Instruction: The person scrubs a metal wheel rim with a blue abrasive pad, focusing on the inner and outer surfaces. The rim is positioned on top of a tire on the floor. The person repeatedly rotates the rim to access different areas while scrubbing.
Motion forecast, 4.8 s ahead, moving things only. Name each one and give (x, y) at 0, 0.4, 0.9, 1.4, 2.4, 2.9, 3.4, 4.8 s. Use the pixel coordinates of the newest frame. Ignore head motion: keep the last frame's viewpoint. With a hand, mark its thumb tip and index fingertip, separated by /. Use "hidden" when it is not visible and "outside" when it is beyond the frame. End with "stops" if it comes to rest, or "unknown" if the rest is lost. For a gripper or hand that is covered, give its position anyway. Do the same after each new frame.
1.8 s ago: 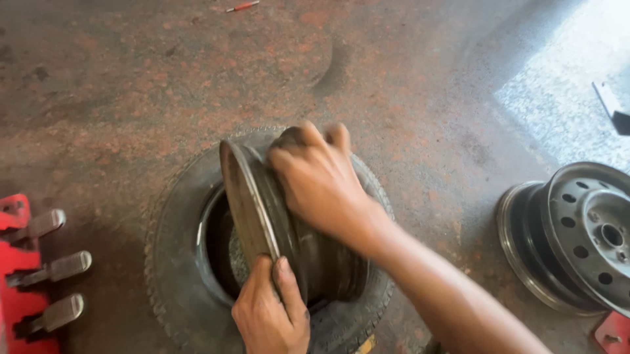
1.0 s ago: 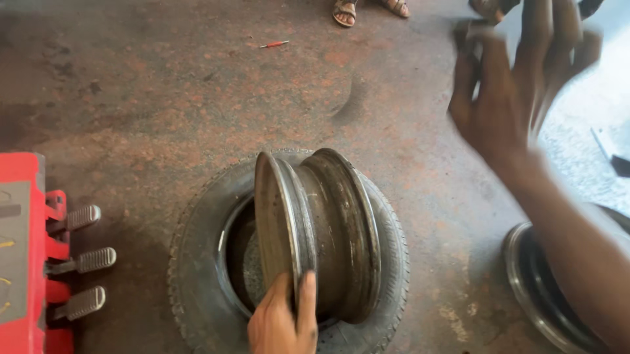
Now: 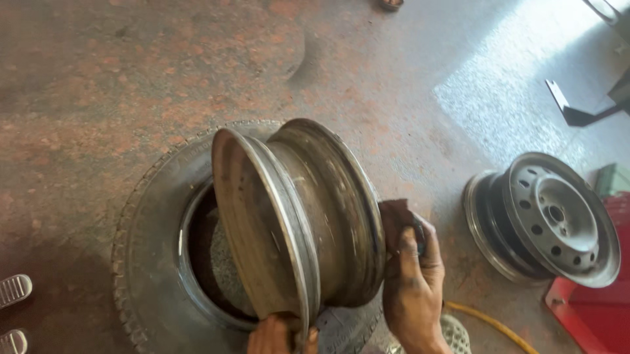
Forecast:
dirty steel wheel rim: (297, 224) (305, 259) (314, 233) (303, 262) (338, 242) (332, 243) (336, 242) (330, 228)
blue and brown abrasive pad: (400, 224) (451, 148) (422, 245) (410, 289) (367, 285) (354, 227) (362, 254) (348, 232)
left hand: (313, 291)/(290, 281) (285, 178)/(278, 212) (298, 262)/(282, 283) (302, 181)/(288, 186) (331, 157)/(319, 154) (324, 162)/(314, 158) (331, 168)/(312, 155) (323, 166)/(306, 152)
right hand: (394, 239)/(396, 215) (465, 169)/(437, 139) (445, 247)/(417, 228) (440, 280)/(395, 265) (367, 301)/(382, 265) (368, 248)/(370, 217) (371, 264)/(376, 238) (348, 265)/(357, 223)

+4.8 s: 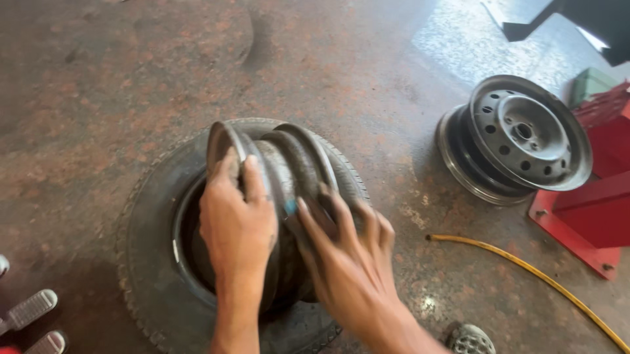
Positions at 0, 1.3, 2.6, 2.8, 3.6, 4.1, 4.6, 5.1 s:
dirty steel wheel rim: (276, 214) (266, 231) (269, 239) (261, 232) (266, 222) (268, 225) (264, 229) (273, 230)
blue and brown abrasive pad: (292, 214) hidden (287, 148) (345, 185) (277, 151) hidden hidden hidden
left hand: (249, 158)/(235, 147) (243, 172)/(232, 159) (242, 180)/(229, 167) (236, 176)/(229, 163) (241, 178)/(230, 164) (244, 181)/(229, 167) (243, 179)/(229, 164) (248, 185)/(232, 171)
right hand: (298, 244)/(299, 203) (295, 204)/(303, 200) (286, 150)/(292, 142) (335, 180)/(335, 180) (287, 173)/(281, 159) (291, 195)/(285, 173) (293, 157)/(284, 138) (274, 158)/(273, 148)

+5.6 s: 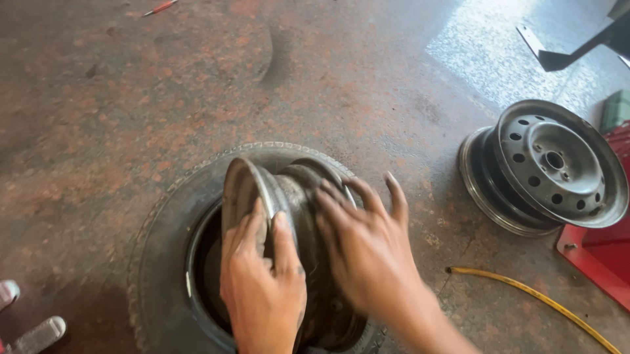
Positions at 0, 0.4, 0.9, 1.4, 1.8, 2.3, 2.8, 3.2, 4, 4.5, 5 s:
dirty steel wheel rim: (295, 254) (299, 253) (298, 250) (300, 253) (311, 245) (313, 249) (305, 251) (300, 254) (301, 262) (308, 268) (296, 254)
blue and brown abrasive pad: hidden hidden hidden hidden hidden (416, 204) (360, 248) (336, 249) (330, 203) (336, 210) (328, 223)
left hand: (283, 221)/(263, 202) (281, 220)/(262, 200) (280, 211)/(261, 193) (280, 211)/(265, 193) (285, 211)/(268, 194) (281, 201)/(270, 184) (277, 197)/(269, 179) (273, 207)/(260, 187) (271, 223)/(255, 208) (280, 225)/(264, 208) (270, 211)/(253, 196)
right hand: (317, 212)/(312, 187) (319, 210)/(314, 189) (334, 241)/(330, 205) (336, 215)/(331, 197) (327, 185)/(319, 173) (427, 236)/(409, 200) (358, 252)/(361, 225) (343, 257)/(346, 223) (329, 211)/(334, 204) (334, 212)/(340, 206) (343, 256)/(340, 220)

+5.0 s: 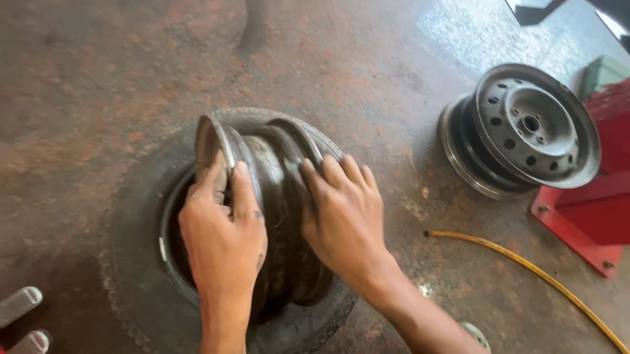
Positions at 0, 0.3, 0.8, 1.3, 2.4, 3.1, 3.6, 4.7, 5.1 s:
dirty steel wheel rim: (268, 211) (266, 218) (265, 212) (263, 214) (259, 209) (255, 213) (251, 225) (251, 209) (250, 205)
blue and brown abrasive pad: (301, 182) (302, 177) (325, 174) (337, 225) (281, 135) (306, 166) (290, 127) (269, 227) (265, 218)
left hand: (238, 167)/(222, 154) (240, 175)/(228, 161) (242, 235)/(250, 258) (237, 196)/(207, 172) (237, 197)/(198, 163) (237, 193)/(198, 156) (231, 202)/(192, 165) (230, 204)/(203, 166) (228, 203)/(203, 167)
right hand: (317, 214)/(313, 178) (307, 177)/(304, 156) (311, 185)/(322, 175) (318, 218)/(332, 226) (278, 159)/(293, 150) (283, 168)/(287, 149) (288, 135)/(302, 126) (282, 235)/(282, 193) (277, 225)/(273, 182)

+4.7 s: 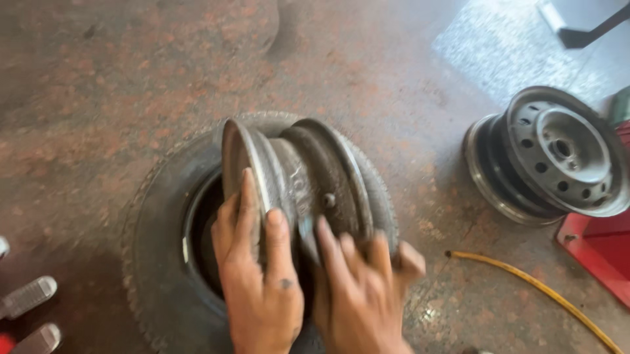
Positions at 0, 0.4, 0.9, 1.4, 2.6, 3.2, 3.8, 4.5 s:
dirty steel wheel rim: (295, 216) (294, 212) (300, 225) (294, 215) (297, 230) (296, 226) (296, 225) (315, 210)
blue and brown abrasive pad: (308, 236) (304, 226) (304, 217) (297, 197) (307, 228) (347, 253) (337, 243) (403, 230)
left hand: (277, 210)/(250, 169) (275, 208)/(250, 170) (275, 211)/(253, 172) (273, 211)/(251, 173) (279, 216)/(255, 176) (280, 210)/(254, 169) (276, 212)/(251, 175) (367, 270)/(348, 228)
right hand: (319, 245)/(324, 202) (315, 235)/(316, 190) (319, 245)/(317, 202) (310, 225)/(307, 194) (330, 255)/(327, 219) (358, 269)/(355, 231) (340, 247)/(343, 211) (417, 227)/(398, 219)

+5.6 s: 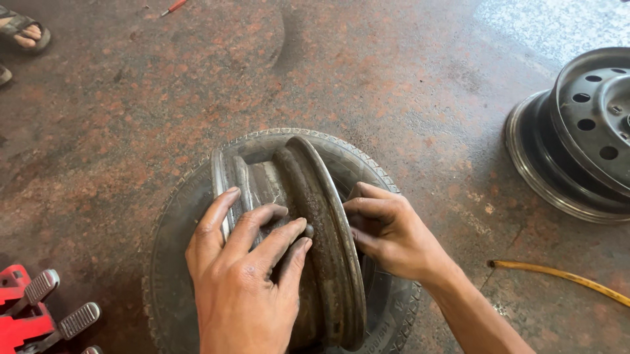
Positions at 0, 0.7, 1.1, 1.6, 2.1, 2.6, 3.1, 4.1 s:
dirty steel wheel rim: (292, 244) (291, 249) (289, 253) (284, 254) (278, 252) (271, 255) (282, 272) (290, 274)
blue and brown abrasive pad: hidden hidden (386, 247) (359, 247) (334, 209) (374, 271) (358, 304) (363, 327)
left hand: (307, 245)/(300, 223) (307, 242)/(299, 224) (311, 239)/(304, 217) (303, 235)/(291, 209) (275, 236)/(279, 211) (281, 257)/(298, 236) (297, 272)/(308, 258) (294, 271)/(307, 246)
right hand: (342, 235)/(331, 218) (353, 230)/(342, 212) (395, 234)/(384, 227) (364, 247)/(376, 238) (315, 209)/(329, 202) (365, 259)/(354, 222) (353, 296)/(329, 240) (363, 309)/(357, 239)

